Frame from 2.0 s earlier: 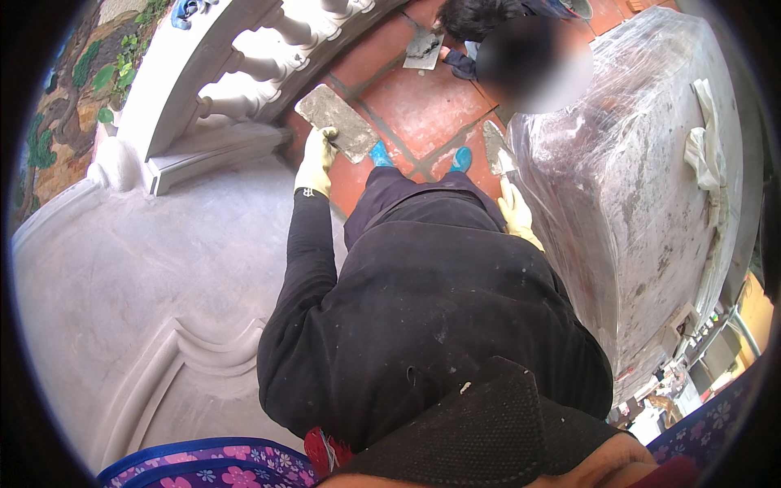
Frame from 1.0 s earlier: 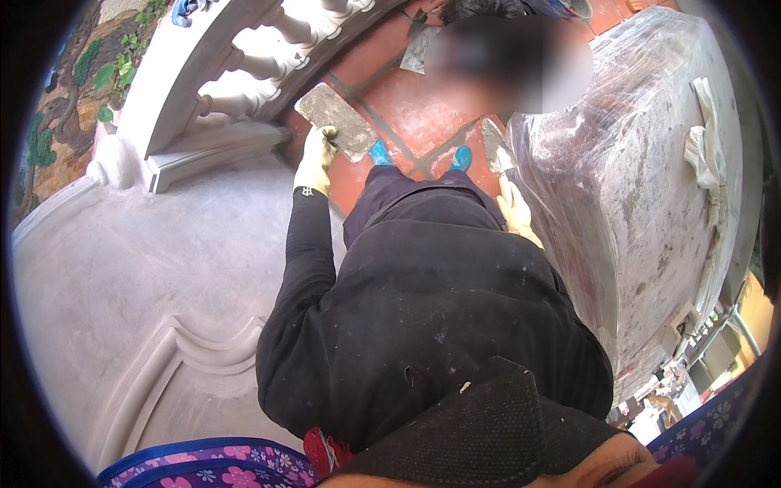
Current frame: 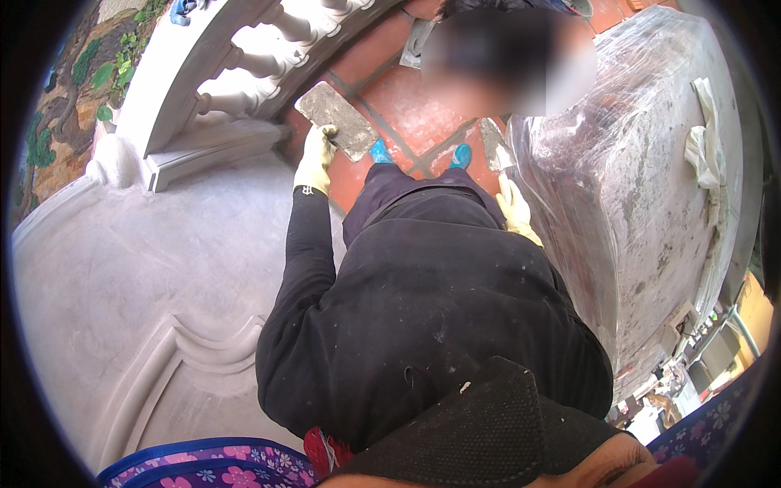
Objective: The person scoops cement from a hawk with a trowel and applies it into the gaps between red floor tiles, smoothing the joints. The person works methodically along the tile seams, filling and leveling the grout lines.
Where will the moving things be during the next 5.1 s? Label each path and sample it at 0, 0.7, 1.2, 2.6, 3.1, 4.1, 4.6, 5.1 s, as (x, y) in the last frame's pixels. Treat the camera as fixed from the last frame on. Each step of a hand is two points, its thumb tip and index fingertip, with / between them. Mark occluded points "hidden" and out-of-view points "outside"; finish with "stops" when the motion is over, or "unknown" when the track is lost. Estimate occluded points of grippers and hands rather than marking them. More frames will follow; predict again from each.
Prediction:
rectangular plastering hawk: (337, 121) (338, 120) (338, 118) (414, 77) (411, 75) (413, 86) (441, 85) (549, 222)
pointed trowel with wooden handle: (497, 154) (496, 153) (496, 153) (503, 172) (503, 164) (511, 147) (479, 110) (548, 277)
left hand: (333, 127)/(329, 113) (335, 129)/(329, 112) (331, 121)/(332, 114) (419, 84)/(415, 78) (417, 80)/(408, 72) (398, 90)/(406, 83) (422, 76)/(438, 77) (546, 205)/(550, 210)
right hand: (496, 195)/(509, 181) (496, 194)/(510, 179) (497, 195)/(510, 179) (505, 213)/(514, 202) (508, 206)/(517, 194) (510, 191)/(524, 171) (475, 185)/(491, 162) (501, 315)/(522, 313)

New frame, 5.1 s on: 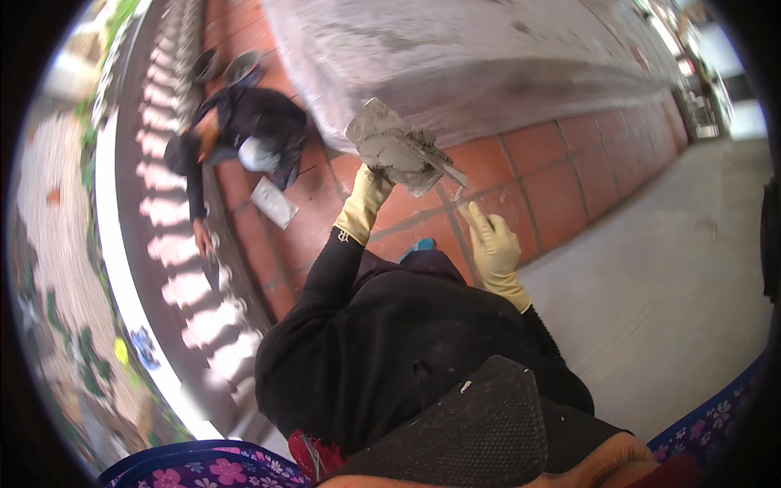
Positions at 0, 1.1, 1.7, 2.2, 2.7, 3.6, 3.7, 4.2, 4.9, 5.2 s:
rectangular plastering hawk: (397, 146) (617, 137) (655, 132) (668, 112) (680, 109) (689, 93) (689, 93) (686, 81) (674, 52) (664, 37)
pointed trowel with wooden handle: (437, 162) (643, 152) (688, 144) (684, 108) (689, 102) (700, 89) (700, 90) (701, 82) (686, 51) (678, 36)
left hand: (374, 149)/(385, 143) (611, 140)/(617, 137) (654, 122)/(654, 125) (666, 108)/(666, 107) (679, 104)/(677, 106) (687, 88)/(686, 89) (688, 87)/(687, 88) (683, 76)/(683, 76) (672, 50)/(670, 48) (663, 36)/(661, 34)
right hand: (476, 226)/(473, 203) (634, 187)/(644, 171) (679, 163)/(688, 159) (687, 130)/(689, 122) (691, 118)/(692, 114) (707, 99)/(702, 99) (707, 100)/(703, 100) (709, 93)/(704, 92) (692, 64)/(691, 60) (685, 47)/(683, 43)

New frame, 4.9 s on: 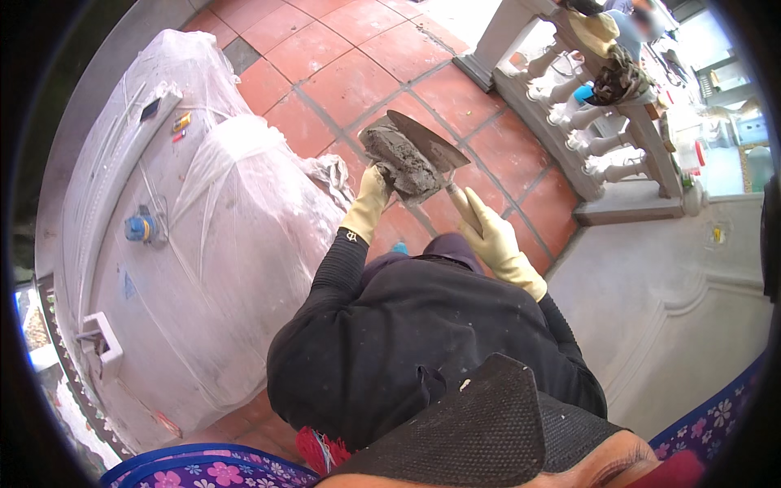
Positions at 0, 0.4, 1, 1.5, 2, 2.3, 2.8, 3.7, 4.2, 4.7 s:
rectangular plastering hawk: (404, 160) (390, 84) (340, 9) outside outside outside outside outside outside outside
pointed trowel with wooden handle: (437, 149) (418, 55) outside outside outside outside (282, 8) (353, 15) (371, 18) (404, 24)
left hand: (384, 163)/(385, 150) (375, 91)/(375, 83) (333, 9)/(336, 8) outside outside outside outside outside outside outside
right hand: (462, 227)/(469, 194) (454, 101)/(450, 76) outside outside outside outside outside (345, 3)/(342, 7) (352, 18)/(361, 23) (383, 24)/(390, 28)

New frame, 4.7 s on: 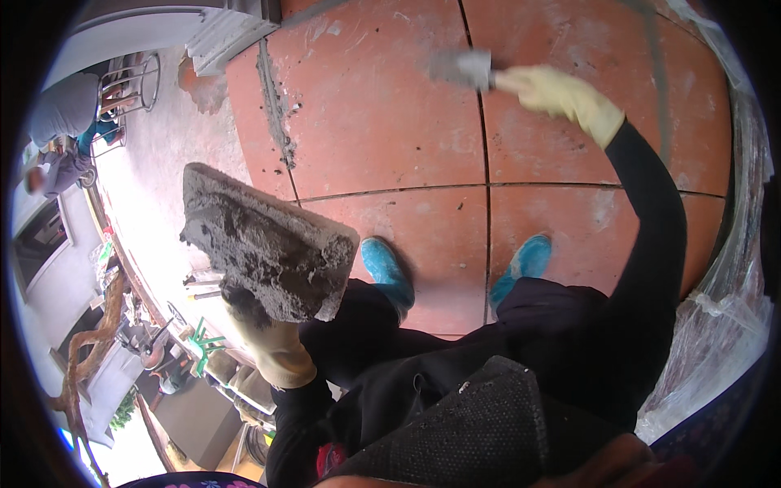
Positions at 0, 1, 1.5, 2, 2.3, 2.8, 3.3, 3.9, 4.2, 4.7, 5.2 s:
rectangular plastering hawk: (269, 243) (263, 205) (276, 185) (274, 222) (275, 221) (280, 210) (266, 211) (225, 226) (209, 236) (203, 243) (206, 248)
pointed trowel with wooden handle: (466, 70) (528, 119) (497, 32) (454, 17) (444, 151) (429, 145) (395, 113) (332, 187) (352, 19) (299, 48) (273, 99)
left hand: (253, 271)/(243, 244) (259, 236)/(250, 212) (267, 212)/(268, 184) (258, 254)/(251, 223) (260, 262)/(252, 221) (263, 244)/(257, 204) (279, 239)/(252, 207) (248, 245)/(222, 227) (228, 252)/(208, 240) (222, 257)/(207, 249) (225, 258)/(205, 253)
right hand: (523, 96)/(504, 83) (576, 164)/(566, 144) (534, 66)/(523, 52) (501, 60)/(488, 50) (491, 145)/(480, 143) (474, 157)/(466, 150) (438, 126)/(428, 120) (364, 181)/(359, 174) (366, 57)/(368, 60) (321, 86)/(319, 79) (304, 118)/(295, 110)

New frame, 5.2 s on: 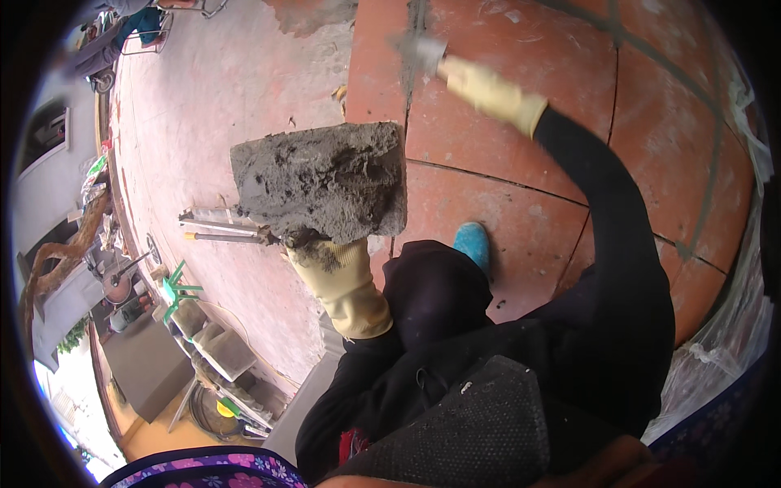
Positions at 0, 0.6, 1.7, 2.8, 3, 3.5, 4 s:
rectangular plastering hawk: (320, 182) (328, 187) (333, 176) (336, 175) (352, 157) (342, 168) (374, 179)
pointed trowel with wooden handle: (421, 51) (410, 67) hidden (436, 14) (439, 21) (446, 40) (454, 61)
left hand: (349, 202)/(314, 187) (359, 204)/(314, 185) (369, 193)/(328, 171) (371, 190)/(339, 171) (385, 176)/(351, 155) (376, 185)/(343, 166) (377, 196)/(366, 181)
right hand: (450, 85)/(437, 72) (447, 90)/(434, 75) (444, 162)/(430, 146) (428, 51)/(431, 40) (424, 133)/(418, 128) (430, 153)/(418, 144) (482, 100)/(480, 84)

